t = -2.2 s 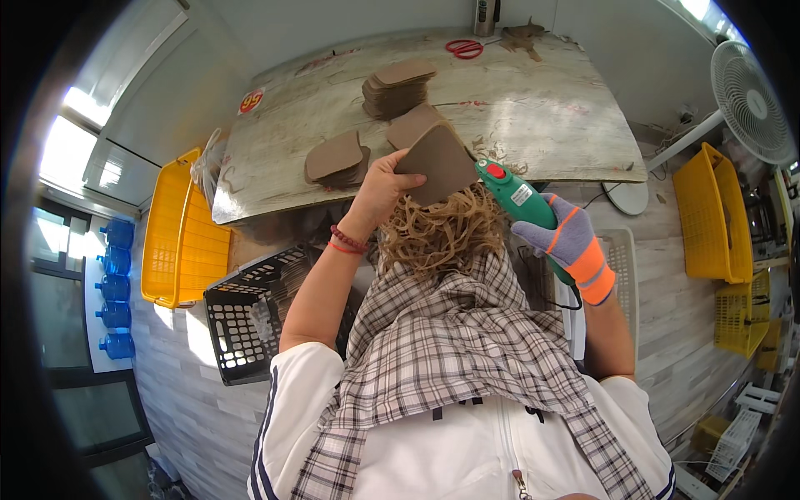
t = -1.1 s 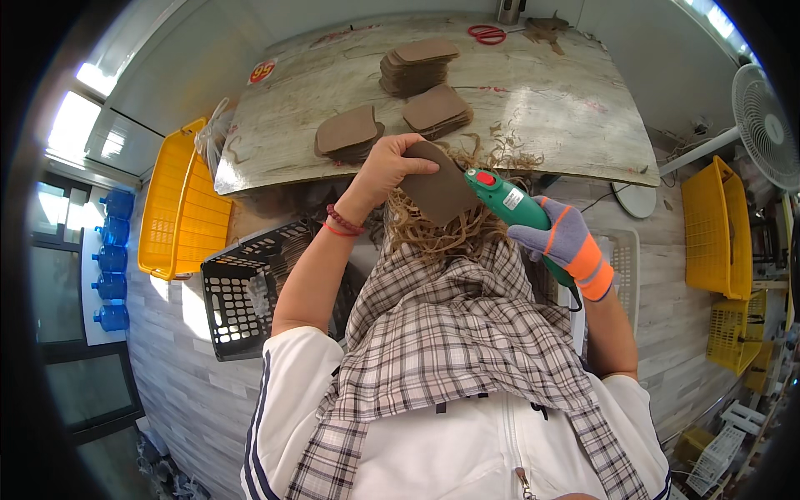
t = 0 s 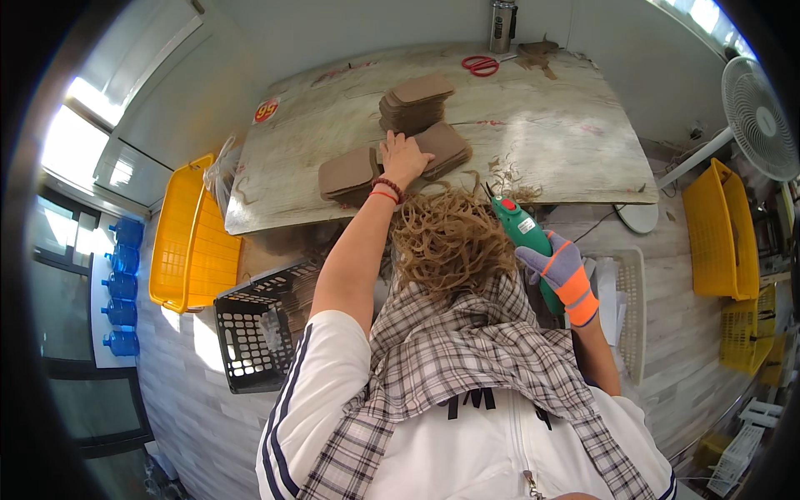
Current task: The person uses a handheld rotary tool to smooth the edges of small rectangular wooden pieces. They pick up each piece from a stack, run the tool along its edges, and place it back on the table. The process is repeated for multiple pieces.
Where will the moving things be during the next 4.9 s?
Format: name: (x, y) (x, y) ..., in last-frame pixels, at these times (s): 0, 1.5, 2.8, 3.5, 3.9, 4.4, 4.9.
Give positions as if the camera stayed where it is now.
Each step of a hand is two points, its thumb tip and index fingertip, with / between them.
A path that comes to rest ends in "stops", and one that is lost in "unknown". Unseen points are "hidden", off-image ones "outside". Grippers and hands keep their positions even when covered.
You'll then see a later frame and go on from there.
green electric cutter: (526, 237) (549, 197) (542, 221) (530, 238) (512, 233) (527, 230) (539, 240)
brown rectangular piece: (436, 144) (485, 156) (478, 198) (442, 204) (451, 232) (344, 164) (349, 169)
left hand: (429, 157)/(410, 137) (487, 170)/(476, 155) (462, 208)/(470, 185) (436, 191)/(435, 179) (451, 219)/(455, 204) (335, 158)/(327, 142) (432, 162)/(418, 138)
right hand: (519, 251)/(528, 241) (535, 209)/(544, 210) (534, 241)/(544, 229) (526, 261)/(534, 247) (506, 258)/(517, 245) (519, 247)/(527, 237) (530, 255)/(538, 246)

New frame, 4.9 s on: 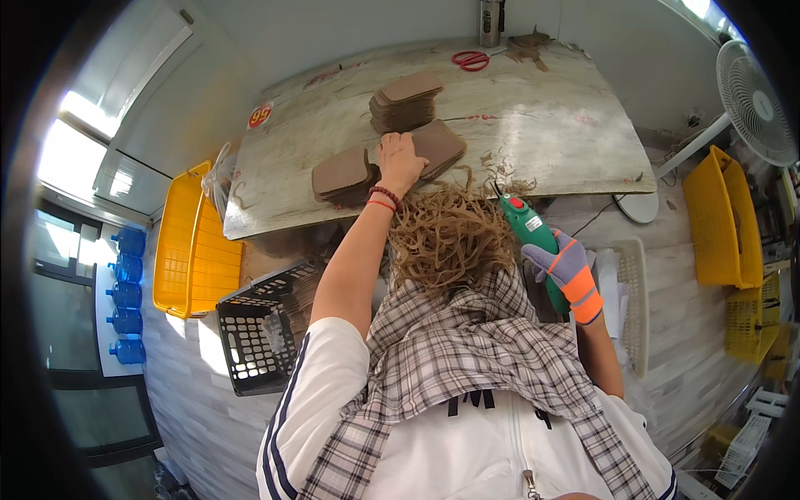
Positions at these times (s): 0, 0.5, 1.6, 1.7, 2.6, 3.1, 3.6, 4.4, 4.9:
green electric cutter: (534, 232) (531, 215) (543, 199) (546, 206) (524, 226) (510, 236) (499, 234) (523, 232) (527, 225)
brown rectangular piece: (432, 144) (437, 132) (477, 173) (472, 175) (432, 207) (427, 217) (441, 235) (340, 169) (340, 169)
left hand: (424, 160)/(409, 136) (437, 143)/(428, 132) (474, 187)/(471, 167) (463, 187)/(463, 166) (423, 198)/(419, 182) (423, 200)/(422, 185) (442, 225)/(448, 178) (422, 157)/(401, 137) (435, 150)/(422, 143)
right hand: (525, 249)/(534, 239) (521, 231)/(532, 224) (531, 219)/(542, 213) (536, 227)/(546, 218) (519, 246)/(526, 236) (509, 263)/(518, 248) (496, 259)/(505, 245) (517, 249)/(527, 239) (517, 242)/(528, 233)

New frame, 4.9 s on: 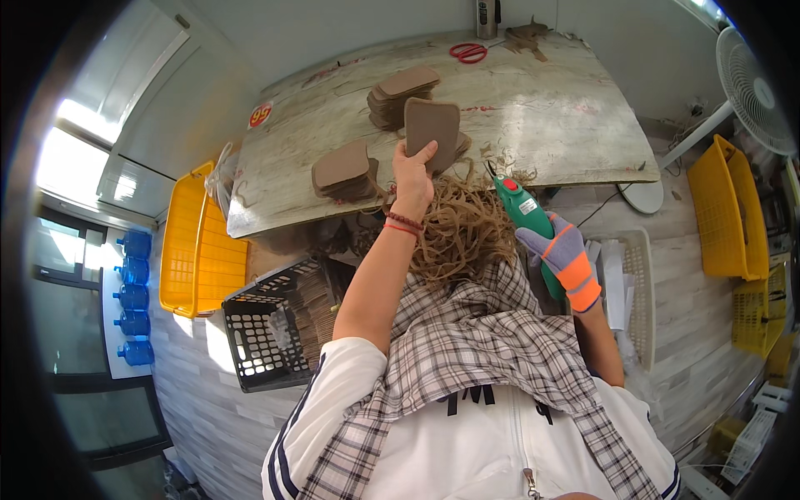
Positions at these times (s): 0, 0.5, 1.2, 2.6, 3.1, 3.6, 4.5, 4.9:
green electric cutter: (528, 215) (520, 200) (536, 180) (530, 217) (519, 221) (510, 213) (532, 219) (529, 220)
brown rectangular piece: (432, 132) (438, 125) (472, 155) (429, 185) (445, 208) (422, 196) (342, 163) (342, 163)
left hand: (434, 142)/(421, 136) (443, 138)/(434, 127) (476, 168)/(468, 153) (421, 171)/(420, 158) (444, 193)/(446, 182) (410, 175)/(412, 162) (439, 159)/(417, 145) (440, 160)/(418, 143)
right hand: (518, 232)/(529, 223) (507, 217)/(520, 211) (522, 197)/(533, 194) (528, 243)/(533, 228) (516, 249)/(526, 234) (505, 234)/(512, 221) (524, 237)/(534, 228) (521, 237)/(532, 230)

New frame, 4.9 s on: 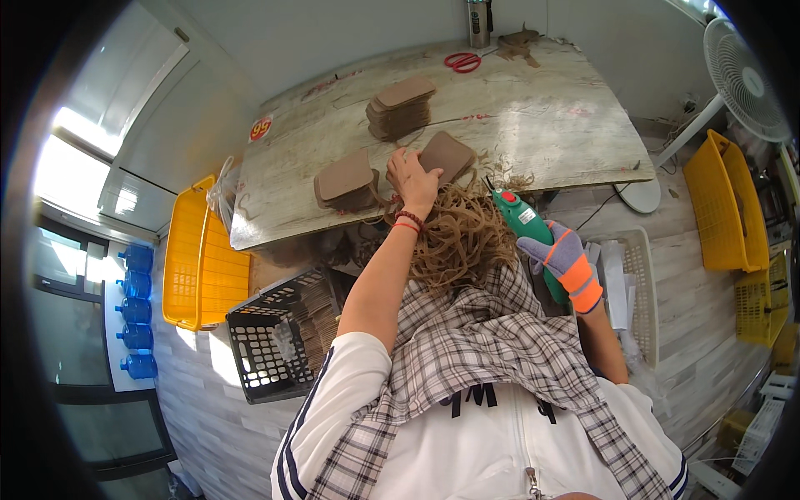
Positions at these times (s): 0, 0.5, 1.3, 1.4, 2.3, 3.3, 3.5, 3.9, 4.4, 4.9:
green electric cutter: (528, 225) (530, 206) (542, 187) (544, 189) (557, 215) (540, 226) (534, 228) (517, 223) (520, 226) (532, 230)
brown rectangular piece: (444, 157) (436, 136) (488, 148) (488, 147) (498, 176) (466, 203) (466, 209) (457, 237) (359, 205) hidden
left hand: (439, 170)/(416, 153) (435, 144)/(424, 135) (479, 164)/(466, 147) (480, 164)/(467, 146) (460, 184)/(464, 159) (441, 181)/(439, 166) (449, 189)/(449, 174) (462, 211)/(469, 178) (372, 176)/(366, 148) (356, 188)/(369, 168)
right hand: (521, 242)/(531, 234) (519, 223)/(530, 216) (527, 204)/(538, 203) (529, 205)/(539, 204) (550, 237)/(559, 222) (536, 250)/(544, 238) (531, 252)/(540, 240) (513, 247)/(524, 233) (517, 249)/(526, 235) (527, 251)/(536, 240)

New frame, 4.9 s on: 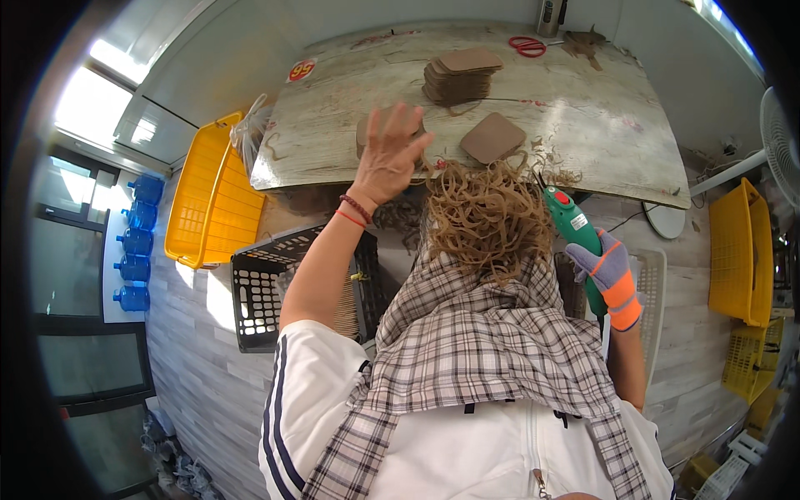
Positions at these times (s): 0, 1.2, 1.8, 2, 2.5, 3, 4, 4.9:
green electric cutter: (576, 229) (573, 236) (572, 233) (573, 234) (520, 148) (477, 123) (627, 205) (615, 213)
stack of brown pieces: (388, 140) (388, 142) (377, 147) (385, 145) (411, 129) (402, 134) (258, 301) (311, 317)
left hand: (400, 146)/(420, 128) (393, 145)/(391, 133) (389, 158)/(393, 139) (397, 159)/(399, 120) (422, 147)/(409, 100) (427, 148)/(413, 105) (270, 294)/(244, 285) (314, 325)/(320, 302)
right hand: (568, 248)/(577, 239) (565, 253)/(575, 249) (564, 250)/(573, 244) (564, 250)/(574, 244) (504, 154)/(521, 160) (467, 131)/(486, 136) (625, 202)/(626, 208) (612, 216)/(619, 212)

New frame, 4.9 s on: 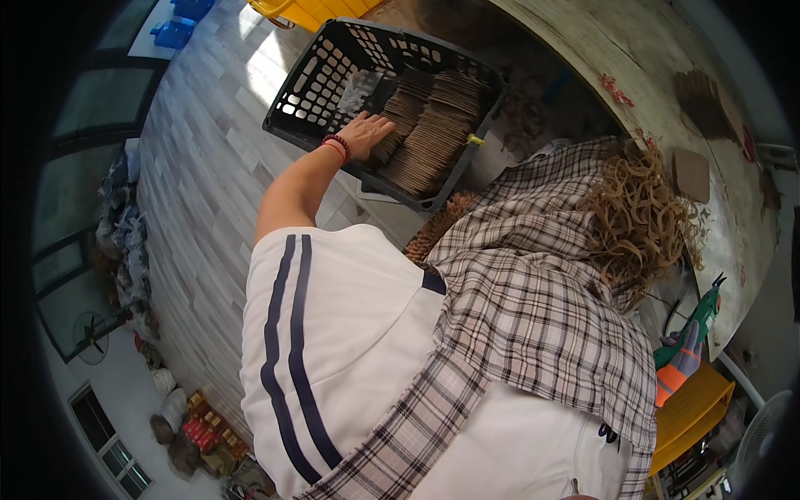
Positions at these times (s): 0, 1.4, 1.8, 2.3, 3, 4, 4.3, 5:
green electric cutter: (698, 322) (691, 319) (689, 319) (691, 316) (678, 308) (688, 282) (699, 276) (714, 292)
brown rectangular piece: (691, 174) (691, 174) (691, 174) (691, 174) (691, 174) (699, 143) (722, 157) (730, 211)
left hand: (367, 144)/(392, 127) (369, 153)/(395, 134) (372, 150)/(399, 131) (372, 140)/(399, 122) (682, 185)/(698, 167) (692, 138)/(685, 125) (714, 162)/(709, 142) (720, 217)/(725, 197)
right hand: (697, 324)/(698, 324) (685, 322)/(693, 316) (685, 322)/(692, 318) (692, 319)/(685, 319) (669, 308)/(672, 312) (678, 285)/(682, 287) (689, 280)/(688, 278) (705, 296)/(700, 293)

